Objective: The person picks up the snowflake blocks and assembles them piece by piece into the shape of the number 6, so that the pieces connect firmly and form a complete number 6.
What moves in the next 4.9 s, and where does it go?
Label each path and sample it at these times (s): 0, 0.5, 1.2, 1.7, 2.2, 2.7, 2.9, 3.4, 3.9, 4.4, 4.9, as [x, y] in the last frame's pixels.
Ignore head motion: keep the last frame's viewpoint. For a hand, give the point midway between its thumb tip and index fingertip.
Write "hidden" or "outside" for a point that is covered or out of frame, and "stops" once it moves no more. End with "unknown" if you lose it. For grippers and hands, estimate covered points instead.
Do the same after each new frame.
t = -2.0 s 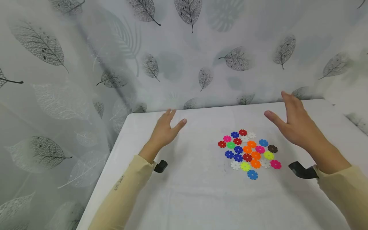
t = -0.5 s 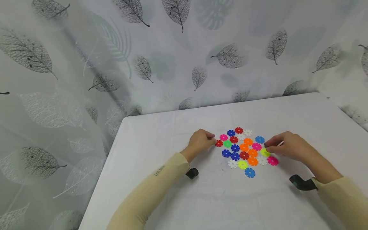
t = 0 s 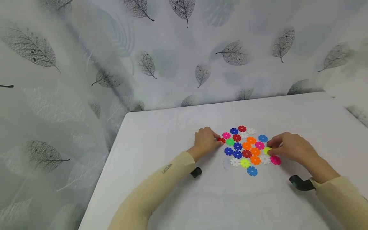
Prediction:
red snowflake block: [221, 140] [221, 142] [215, 137] [206, 134] [205, 133] [204, 137] [202, 138] [202, 139] [202, 139] [203, 139] [203, 143]
yellow snowflake block: [267, 151] [267, 151] [268, 151] [265, 153] [243, 144] [220, 139] [216, 137] [209, 134] [208, 134] [207, 134] [207, 138]
left hand: [222, 141] [223, 141] [215, 137] [205, 133] [204, 133] [203, 136] [202, 137] [201, 137] [202, 137] [203, 138] [204, 140]
right hand: [271, 152] [270, 153] [270, 153] [268, 152] [247, 145] [224, 138] [220, 136] [213, 134] stops

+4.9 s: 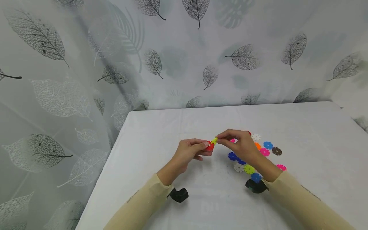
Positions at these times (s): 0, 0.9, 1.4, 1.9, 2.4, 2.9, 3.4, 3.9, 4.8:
red snowflake block: [210, 146] [209, 155] [203, 150] [202, 148] [198, 141] [196, 142] [194, 142] [195, 142] [197, 144]
yellow snowflake block: [214, 141] [213, 150] [208, 142] [206, 140] stops
orange snowflake block: [256, 146] [256, 146] [256, 146] [256, 146] [256, 146] [256, 146] [256, 146] [251, 143] [225, 140]
left hand: [210, 144] [214, 151] [209, 145] [207, 142] [207, 141] [205, 141] [204, 140] [204, 140] [206, 143]
right hand: [219, 140] [216, 147] [234, 127] [255, 119] [257, 135] [259, 147] [258, 147] [254, 144] [229, 140]

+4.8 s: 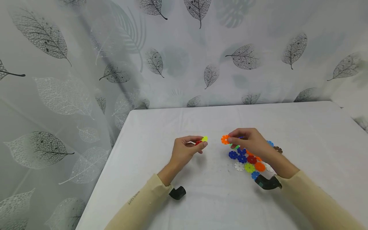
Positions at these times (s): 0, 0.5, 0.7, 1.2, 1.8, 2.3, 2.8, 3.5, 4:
red snowflake block: [198, 142] [201, 144] [201, 144] [203, 144] [203, 143] [203, 143] [203, 145] [206, 153] [203, 151]
orange snowflake block: [225, 139] [219, 135] [217, 135] [215, 136] [214, 135] [214, 136] [214, 138] [212, 140] [207, 138]
right hand: [229, 139] [223, 135] [221, 135] [219, 136] [219, 135] [219, 137] [218, 138] [217, 139] [236, 126]

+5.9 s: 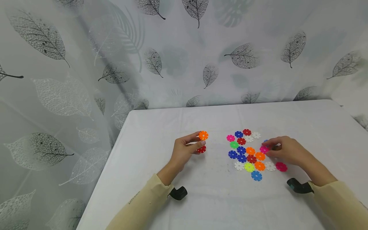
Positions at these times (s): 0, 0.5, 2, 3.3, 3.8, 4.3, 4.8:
red snowflake block: [202, 149] [202, 150] [207, 153] [207, 154] [206, 156] [206, 157] [205, 161]
orange snowflake block: [203, 135] [204, 136] [208, 139] [210, 140] [209, 142] [210, 144] [210, 149]
pink snowflake block: [265, 149] [265, 149] [220, 136] [216, 136] [215, 138] [215, 140] [213, 142]
left hand: [205, 137] [204, 138] [209, 140] [211, 141] stops
right hand: [266, 152] [267, 152] [224, 136] [221, 135] [220, 138] [219, 141] [218, 142]

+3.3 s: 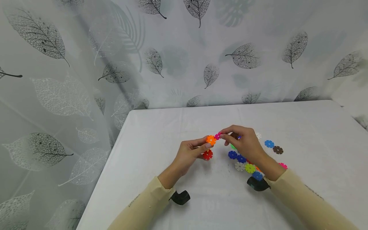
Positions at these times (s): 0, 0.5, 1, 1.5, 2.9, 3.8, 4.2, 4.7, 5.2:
red snowflake block: [208, 155] [207, 156] [207, 158] [205, 162] [209, 158] [211, 158] [210, 159] [209, 161] [209, 163]
orange snowflake block: [211, 141] [210, 142] [210, 144] [211, 149] [202, 146] [203, 146] [204, 146] [204, 147] [205, 149]
pink snowflake block: [218, 136] [216, 138] [217, 141] [215, 143] [202, 137] [202, 137] [203, 137] [205, 138] [207, 140]
light blue snowflake block: [269, 144] [269, 144] [269, 144] [269, 144] [269, 144] [269, 143] [265, 144] [245, 142] [226, 142]
right hand: [222, 136] [221, 139] [221, 141] [219, 143] [270, 120] [273, 145] [268, 144] [246, 142] [229, 141]

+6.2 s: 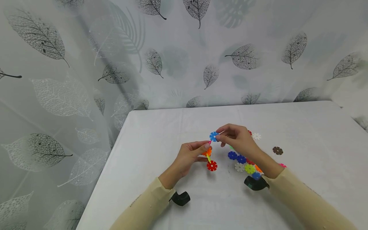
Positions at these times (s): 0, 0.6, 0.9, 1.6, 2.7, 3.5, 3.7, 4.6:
orange snowflake block: [208, 151] [209, 153] [209, 153] [208, 154] [205, 153] [200, 150] stops
light blue snowflake block: [214, 137] [212, 138] [212, 138] [212, 141] [209, 139] [202, 137] stops
left hand: [211, 144] [211, 144] [212, 146] [213, 147] [209, 139] [203, 137] stops
right hand: [218, 135] [215, 136] [215, 138] [215, 140] [220, 136] [262, 124] [274, 125] [281, 151]

